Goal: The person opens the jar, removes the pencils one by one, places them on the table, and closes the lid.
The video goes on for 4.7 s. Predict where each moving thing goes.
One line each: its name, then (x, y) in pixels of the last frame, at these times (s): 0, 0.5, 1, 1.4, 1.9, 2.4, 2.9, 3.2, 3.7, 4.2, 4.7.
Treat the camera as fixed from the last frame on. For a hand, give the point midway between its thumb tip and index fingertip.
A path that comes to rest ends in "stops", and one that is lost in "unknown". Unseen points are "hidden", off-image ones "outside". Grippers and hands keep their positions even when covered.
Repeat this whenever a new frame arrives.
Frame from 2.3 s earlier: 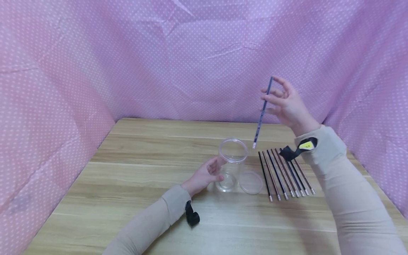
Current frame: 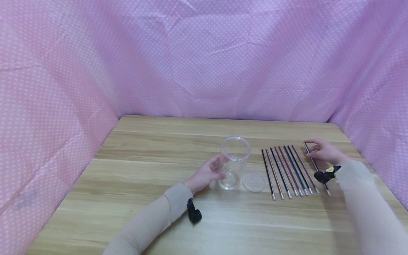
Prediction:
clear plastic jar lid: (253, 181) (253, 181) (253, 181) (253, 181) (253, 181) (253, 181) (253, 181) (253, 181) (253, 182) (256, 188) (256, 189)

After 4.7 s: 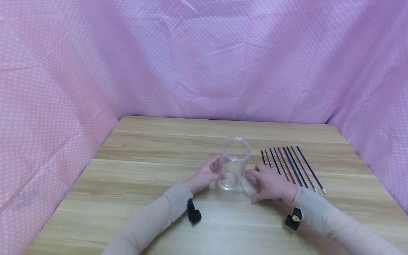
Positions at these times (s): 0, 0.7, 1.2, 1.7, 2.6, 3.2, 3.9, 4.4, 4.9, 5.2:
clear plastic jar lid: (251, 185) (255, 157) (253, 137) (237, 142) (234, 146) stops
right hand: (247, 190) (256, 158) (248, 138) (233, 143) (231, 145) (236, 142) (236, 145) (238, 138) stops

